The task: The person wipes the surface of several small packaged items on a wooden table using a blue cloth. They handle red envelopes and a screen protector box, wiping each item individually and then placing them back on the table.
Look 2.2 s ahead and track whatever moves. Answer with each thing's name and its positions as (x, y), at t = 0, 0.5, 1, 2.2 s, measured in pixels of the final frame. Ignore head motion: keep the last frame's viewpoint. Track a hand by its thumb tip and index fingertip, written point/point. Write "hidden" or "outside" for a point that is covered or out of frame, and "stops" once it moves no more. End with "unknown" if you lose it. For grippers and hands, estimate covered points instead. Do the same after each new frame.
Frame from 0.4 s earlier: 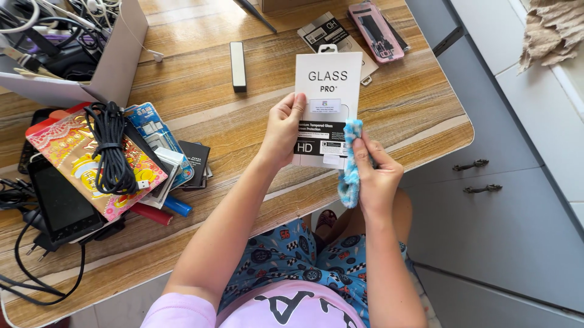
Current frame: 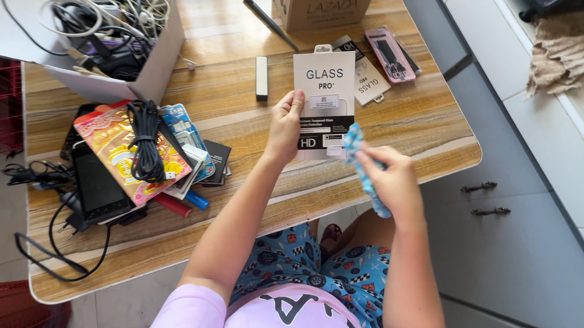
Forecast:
white Glass Pro screen protector box: (324, 105) (342, 126) (301, 135) (110, 151)
fluffy blue cloth: (363, 169) (314, 101) (355, 129) (319, 150)
left hand: (299, 91)/(315, 95) (304, 124)/(319, 120) (267, 122)/(285, 116) (90, 152)/(54, 140)
right hand: (362, 149)/(364, 139) (314, 124)/(312, 96) (368, 109)/(367, 93) (318, 128)/(315, 118)

